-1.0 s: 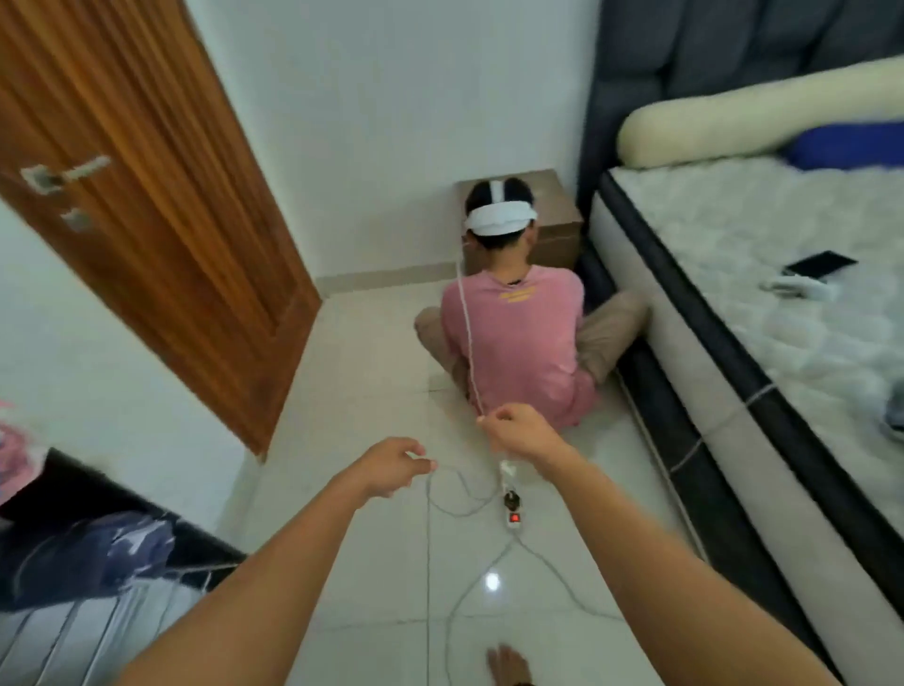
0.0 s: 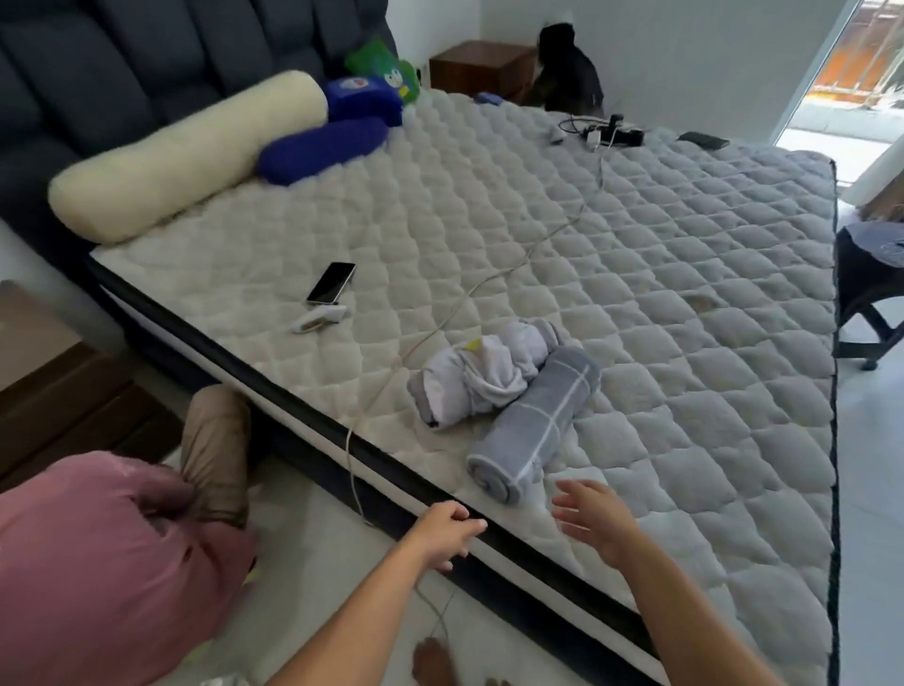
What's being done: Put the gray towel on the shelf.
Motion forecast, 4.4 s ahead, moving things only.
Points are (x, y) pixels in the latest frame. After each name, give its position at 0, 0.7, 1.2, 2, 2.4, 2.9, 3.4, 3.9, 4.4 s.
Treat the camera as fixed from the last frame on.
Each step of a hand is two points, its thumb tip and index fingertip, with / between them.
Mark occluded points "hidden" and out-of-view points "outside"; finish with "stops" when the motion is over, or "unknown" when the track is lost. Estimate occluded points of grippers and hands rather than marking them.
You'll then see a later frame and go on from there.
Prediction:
rolled gray towel with white stripes: (535, 423) (543, 413) (546, 411) outside hidden hidden hidden hidden hidden
left hand: (484, 518)/(475, 519) (503, 431)/(489, 454) (506, 435)/(485, 452) outside unknown
right hand: (558, 484)/(555, 493) (555, 374)/(578, 394) (560, 361)/(578, 380) outside unknown

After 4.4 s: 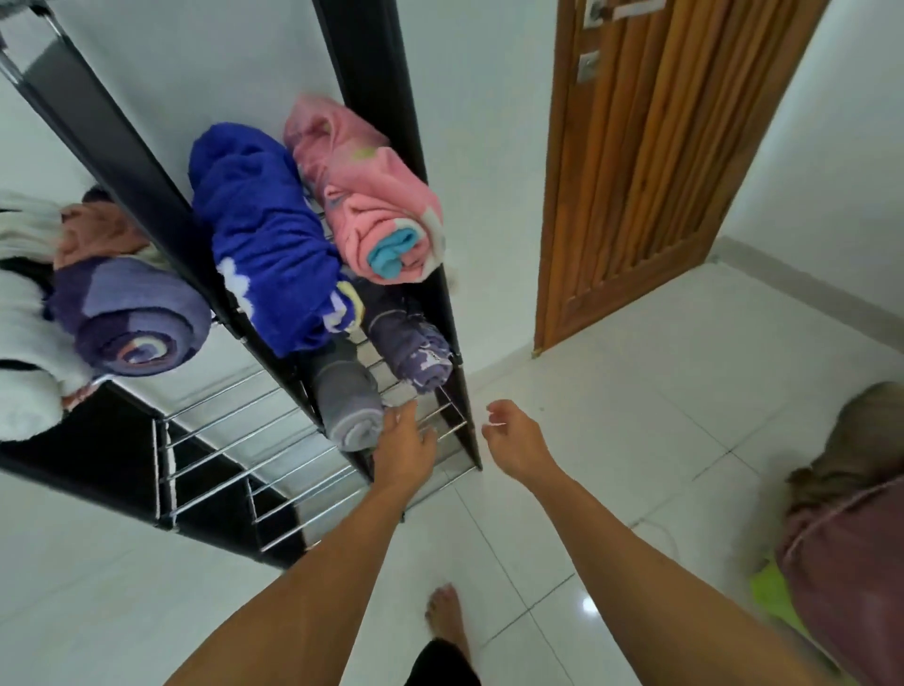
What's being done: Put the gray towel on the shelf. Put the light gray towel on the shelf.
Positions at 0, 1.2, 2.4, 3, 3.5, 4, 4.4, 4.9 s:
rolled light gray towel with yellow spot: hidden hidden hidden hidden outside (217, 584) (237, 471) (254, 434)

